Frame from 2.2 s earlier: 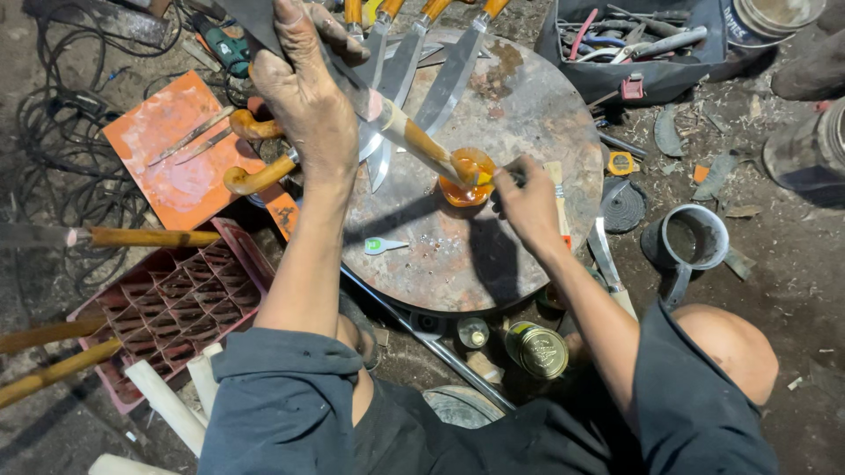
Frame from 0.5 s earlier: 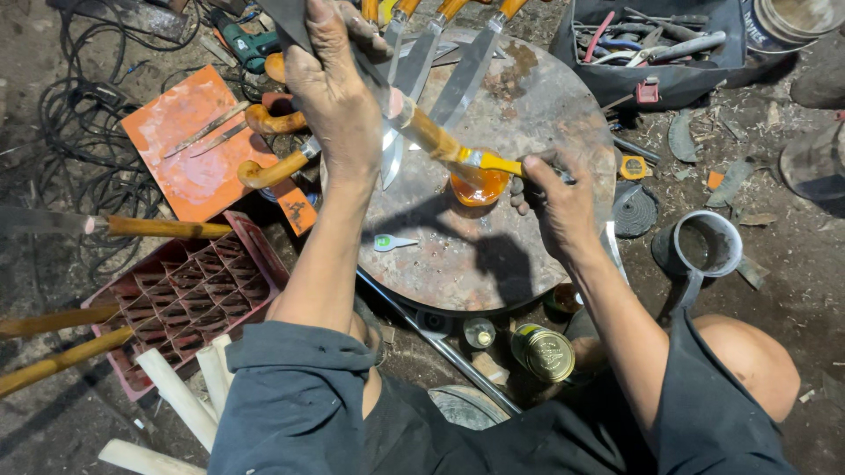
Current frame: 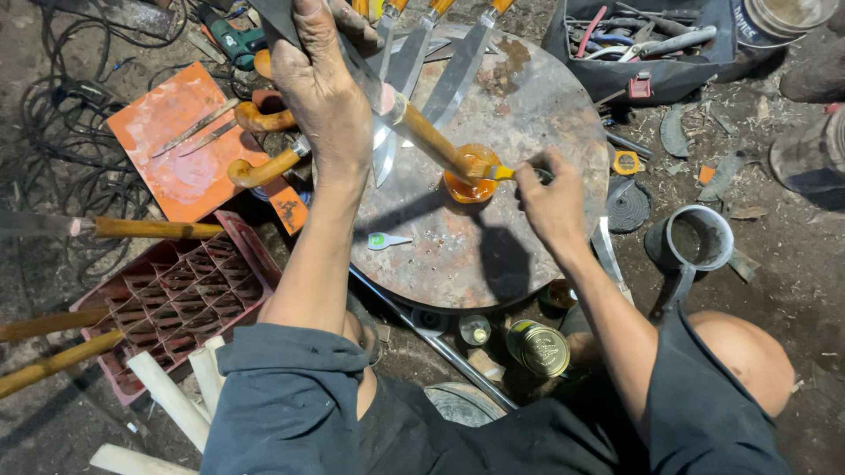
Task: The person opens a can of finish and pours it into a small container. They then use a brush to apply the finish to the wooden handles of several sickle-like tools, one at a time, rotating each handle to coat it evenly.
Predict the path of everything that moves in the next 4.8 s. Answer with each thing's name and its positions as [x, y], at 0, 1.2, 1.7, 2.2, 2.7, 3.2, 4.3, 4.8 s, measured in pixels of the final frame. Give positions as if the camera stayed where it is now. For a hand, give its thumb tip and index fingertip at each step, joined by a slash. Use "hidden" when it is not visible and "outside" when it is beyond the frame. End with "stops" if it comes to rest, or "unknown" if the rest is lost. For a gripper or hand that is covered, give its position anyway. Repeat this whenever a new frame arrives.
sickle with wooden handle: [372, 88] [359, 76] [361, 79] [357, 77] [361, 76] [358, 77] [365, 80] [374, 83]
yellow-handled paintbrush: [502, 173] [498, 157] [491, 164] [495, 176] [493, 153] [495, 179] [482, 147] [494, 127]
left hand: [306, 12]/[359, 36] [313, 14]/[298, 60] [312, 12]/[306, 36] [307, 12]/[298, 64] [324, 12]/[317, 90] [312, 6]/[332, 71] [333, 7]/outside [347, 5]/outside
right hand: [520, 165]/[520, 175] [532, 153]/[530, 158] [526, 162]/[524, 165] [506, 174]/[512, 173] [529, 152]/[525, 159] [498, 180]/[506, 175] [524, 147]/[520, 146] [544, 135]/[545, 139]

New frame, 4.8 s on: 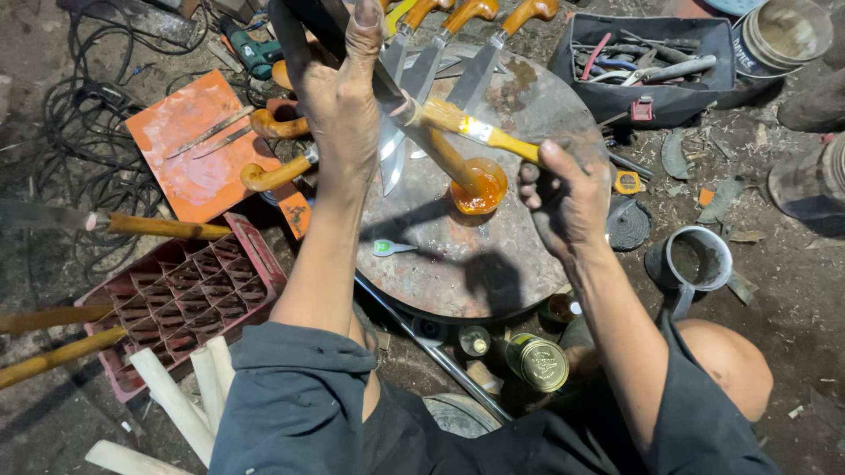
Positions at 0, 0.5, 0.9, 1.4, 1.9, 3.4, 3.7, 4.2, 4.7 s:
yellow-handled paintbrush: [499, 139] [501, 146] [491, 158] [494, 164] [504, 190] [513, 158] [506, 183] [504, 192] [505, 165]
left hand: [368, 19]/outside [367, 24]/outside [375, 20]/outside [368, 27]/[293, 8] [383, 18]/outside [332, 21]/[349, 45] [329, 16]/[346, 56] [336, 16]/[343, 63] [355, 9]/[387, 18]
right hand: [548, 148]/[548, 151] [552, 154]/[545, 159] [537, 162]/[532, 162] [536, 163]/[532, 164] [523, 182]/[523, 189] [557, 161]/[557, 161] [532, 179]/[530, 187] [511, 190]/[520, 188] [537, 164]/[534, 171]

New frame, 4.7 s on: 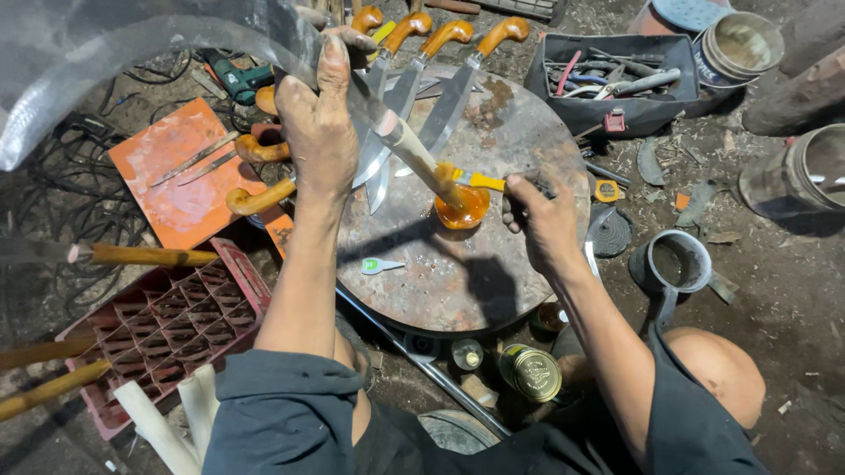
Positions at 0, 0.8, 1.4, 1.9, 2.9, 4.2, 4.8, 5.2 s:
sickle with wooden handle: [372, 111] [372, 116] [375, 121] [378, 122] [391, 118] [357, 118] stops
yellow-handled paintbrush: [483, 181] [481, 184] [473, 170] [476, 175] [488, 171] [480, 208] [486, 165] [490, 199]
left hand: [332, 42]/[362, 49] [331, 50]/[365, 52] [337, 57]/[362, 72] [343, 59]/[359, 53] [361, 48]/[378, 73] [336, 53]/[335, 66] [327, 67]/[327, 91] [325, 70]/[325, 91]
right hand: [513, 179]/[512, 185] [512, 183]/[510, 187] [514, 174]/[509, 178] [515, 176]/[511, 182] [530, 178]/[524, 182] [490, 203]/[505, 197] [525, 171]/[528, 174] [514, 192]/[517, 199]

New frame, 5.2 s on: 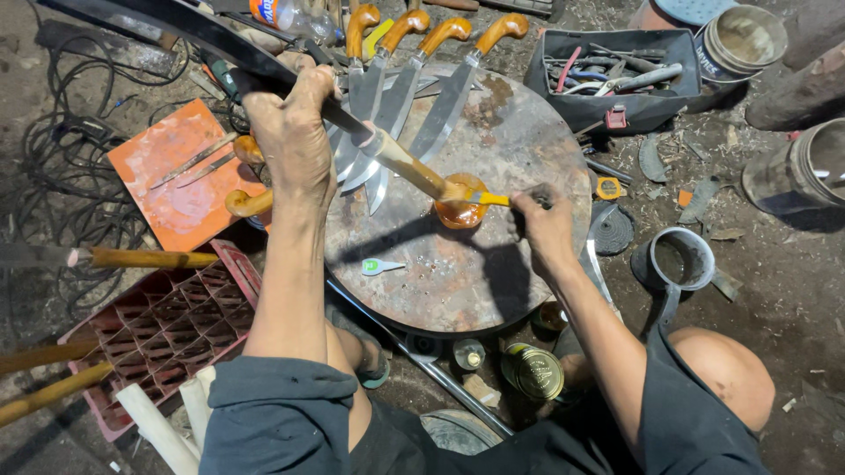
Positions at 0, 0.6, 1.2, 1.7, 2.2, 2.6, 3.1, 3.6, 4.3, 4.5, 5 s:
sickle with wooden handle: [351, 124] [357, 126] [354, 130] [360, 128] [366, 124] [368, 124] [369, 125] [353, 127] [371, 129] stops
yellow-handled paintbrush: [490, 199] [472, 182] [473, 182] [468, 181] [479, 174] [482, 176] [481, 170] [495, 197] [487, 204] [484, 191] [479, 174]
left hand: [321, 72]/[321, 94] [335, 71]/[330, 78] [332, 76]/[323, 78] [338, 67]/[332, 74] [347, 62]/[327, 66] [348, 59]/[333, 70] [345, 59]/[337, 68] [322, 64]/[286, 56] [343, 93]/[348, 88] [351, 89]/[363, 101] [352, 95]/[360, 104]
right hand: [515, 192]/[518, 199] [509, 182]/[512, 190] [509, 180]/[512, 181] [509, 178]/[513, 184] [521, 179]/[527, 186] [525, 180]/[529, 185] [527, 176]/[530, 181] [512, 192]/[520, 199] [500, 200]/[507, 205] [515, 192]/[521, 195] [527, 178]/[529, 183]

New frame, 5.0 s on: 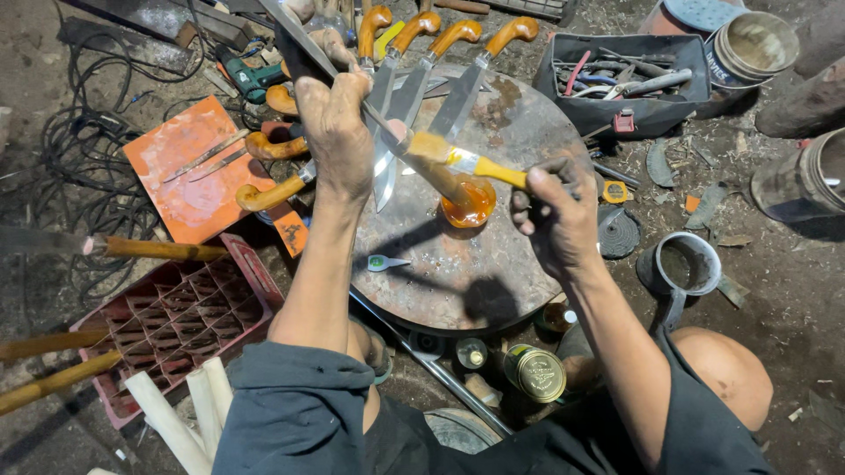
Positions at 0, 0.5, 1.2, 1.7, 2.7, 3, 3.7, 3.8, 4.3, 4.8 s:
yellow-handled paintbrush: [487, 168] [485, 168] [497, 201] [487, 201] [490, 171] [496, 174] [496, 212] [494, 210] [495, 200] [493, 198]
left hand: [364, 85]/[372, 95] [363, 83]/[373, 88] [320, 68]/[331, 33] [327, 72]/[327, 44] [355, 76]/[369, 83] [359, 76]/[369, 79] [367, 71]/[366, 72] [373, 62]/[353, 54] [365, 44]/[336, 32] [376, 51]/[351, 36]
right hand: [536, 173]/[537, 178] [531, 175]/[534, 178] [512, 198]/[523, 201] [497, 200]/[507, 203] [539, 176]/[541, 182] [541, 179]/[544, 183] [511, 205]/[517, 210] [510, 207]/[518, 210] [505, 198]/[517, 198] [505, 196]/[515, 201]

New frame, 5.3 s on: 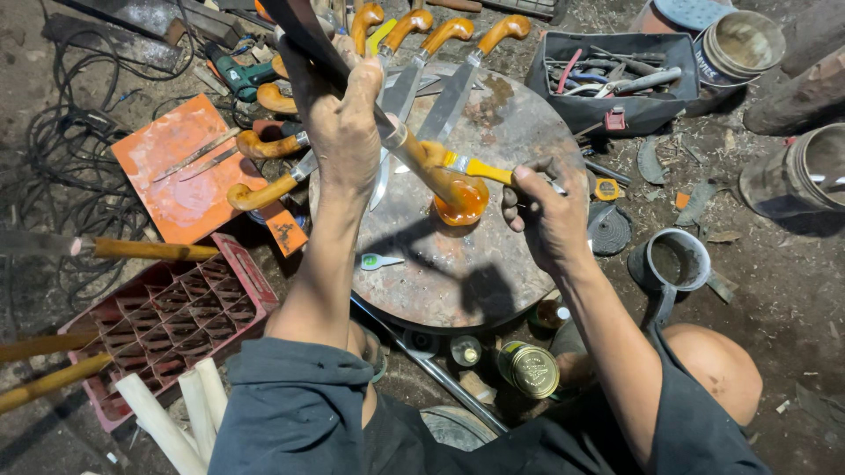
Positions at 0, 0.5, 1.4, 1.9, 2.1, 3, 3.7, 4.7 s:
sickle with wooden handle: [384, 124] [386, 124] [383, 125] [381, 120] [378, 120] [243, 103] [246, 103] [317, 101]
yellow-handled paintbrush: [481, 169] [484, 147] [490, 192] [485, 162] [489, 184] [499, 196] [510, 196] [443, 151]
left hand: [368, 65]/[330, 25] [373, 68]/[340, 28] [366, 63]/[370, 70] [355, 56]/[370, 83] [349, 58]/[357, 90] [151, 62]/[131, 42] [140, 61]/[119, 27] [225, 47]/[236, 27]
right hand: [522, 170]/[526, 172] [530, 157]/[534, 162] [511, 185]/[518, 194] [528, 166]/[532, 172] [517, 180]/[523, 185] [510, 201]/[517, 198] [530, 190]/[537, 194] [491, 160]/[492, 158]

